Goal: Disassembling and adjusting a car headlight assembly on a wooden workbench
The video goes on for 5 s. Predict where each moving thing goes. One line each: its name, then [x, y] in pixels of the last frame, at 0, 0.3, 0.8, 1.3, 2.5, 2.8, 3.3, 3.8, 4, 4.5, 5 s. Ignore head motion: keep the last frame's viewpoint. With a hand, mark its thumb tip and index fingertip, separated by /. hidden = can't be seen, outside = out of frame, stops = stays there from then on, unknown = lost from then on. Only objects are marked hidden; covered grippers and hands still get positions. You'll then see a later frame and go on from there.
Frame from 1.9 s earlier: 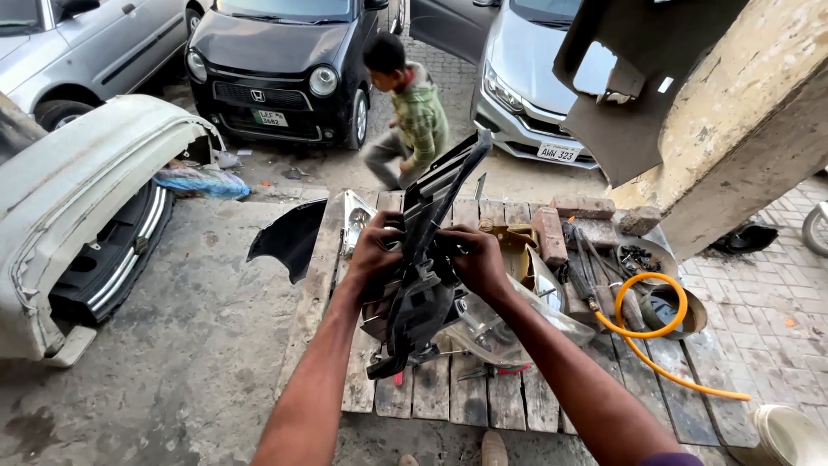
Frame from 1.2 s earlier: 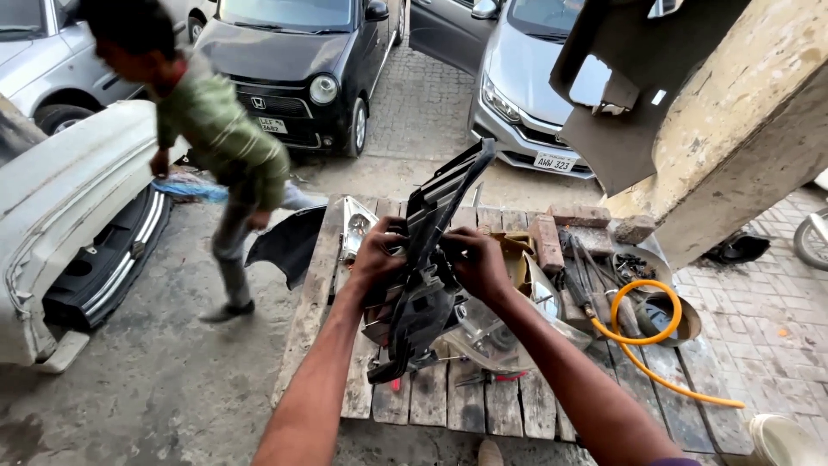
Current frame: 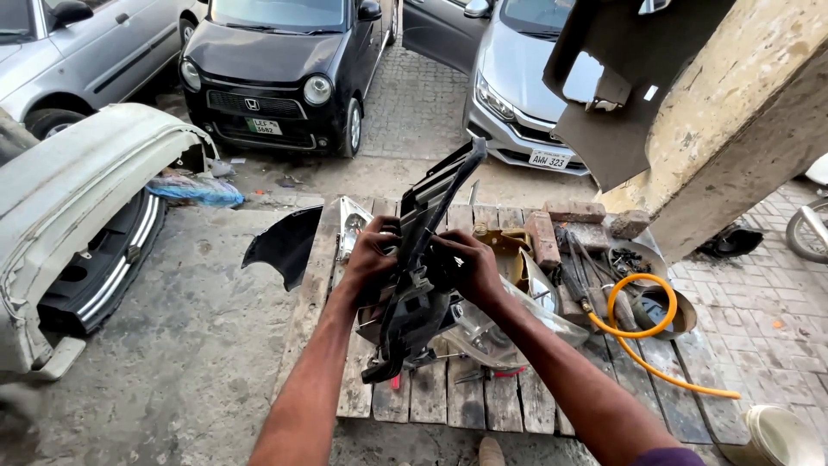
right hand: [440, 250]/[423, 237] [437, 251]/[420, 239] [438, 245]/[432, 248] [436, 246]/[419, 230] [429, 234]/[426, 238] [433, 242]/[421, 234] [432, 243]/[417, 233] [429, 233]/[428, 231] [436, 243]/[421, 230] [433, 234]/[429, 234] [432, 251]/[419, 240]

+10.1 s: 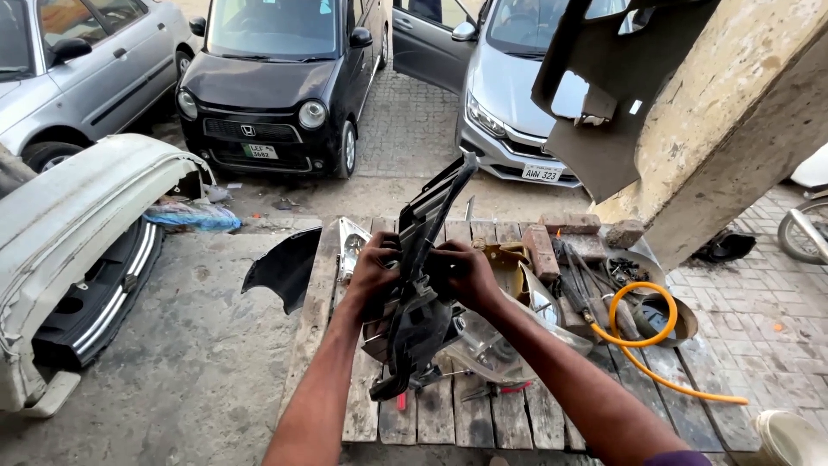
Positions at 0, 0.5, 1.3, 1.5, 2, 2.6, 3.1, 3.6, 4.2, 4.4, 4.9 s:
right hand: [439, 271]/[420, 256] [440, 250]/[435, 249] [434, 266]/[422, 254] [438, 267]/[427, 263] [439, 251]/[431, 248] [430, 260]/[425, 258] [442, 272]/[422, 257] [444, 254]/[435, 252] [435, 268]/[421, 262] [436, 257]/[429, 258] [445, 268]/[426, 259]

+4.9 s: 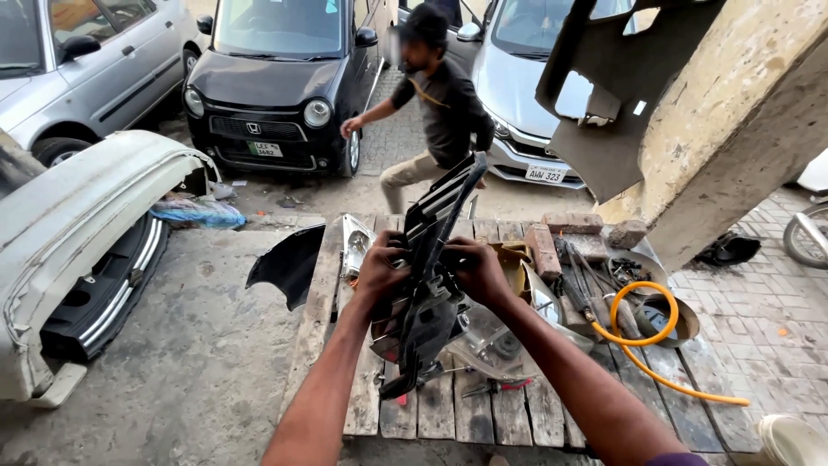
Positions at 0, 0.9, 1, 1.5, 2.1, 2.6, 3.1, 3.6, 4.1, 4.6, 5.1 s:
right hand: [448, 260]/[430, 251] [443, 247]/[439, 248] [448, 241]/[444, 245] [447, 251]/[430, 247] [445, 252]/[431, 238] [444, 253]/[439, 245] [436, 249]/[432, 243] [447, 250]/[435, 242] [454, 249]/[445, 247] [447, 256]/[435, 242] [440, 255]/[436, 249]

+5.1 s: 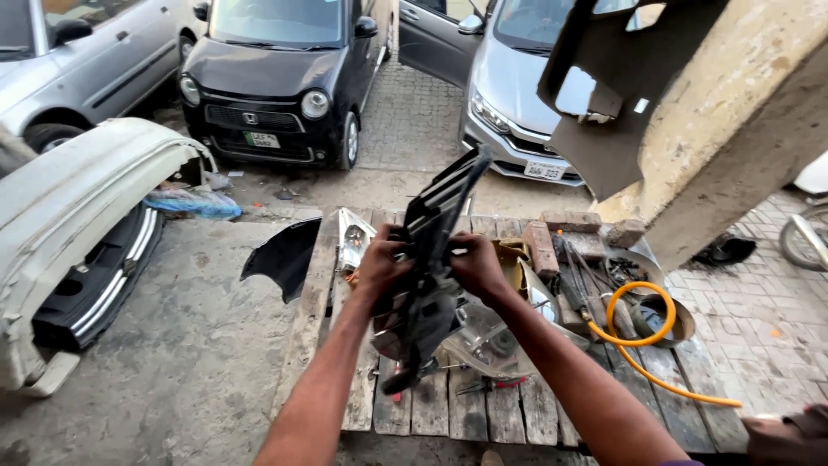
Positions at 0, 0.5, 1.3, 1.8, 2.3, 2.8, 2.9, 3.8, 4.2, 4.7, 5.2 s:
right hand: [438, 254]/[434, 247] [443, 259]/[429, 251] [455, 246]/[449, 236] [442, 265]/[431, 264] [449, 262]/[431, 251] [445, 267]/[432, 251] [443, 265]/[430, 250] [442, 258]/[429, 254] [444, 256]/[439, 254] [445, 263]/[429, 251] [448, 243]/[439, 239]

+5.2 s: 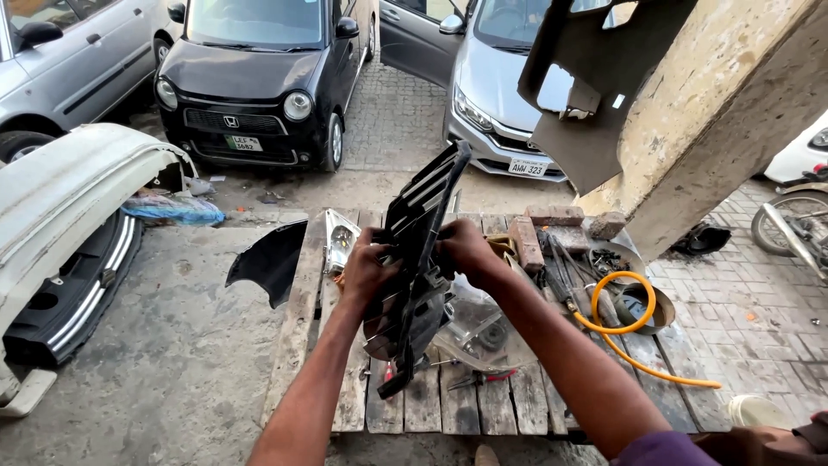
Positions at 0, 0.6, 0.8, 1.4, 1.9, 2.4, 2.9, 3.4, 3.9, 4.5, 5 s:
right hand: [434, 239]/[426, 236] [423, 252]/[417, 251] [436, 244]/[428, 247] [428, 248]/[417, 244] [432, 258]/[412, 248] [434, 238]/[430, 243] [430, 257]/[415, 240] [424, 254]/[413, 241] [426, 254]/[416, 251] [432, 255]/[419, 249] [444, 235]/[438, 225]

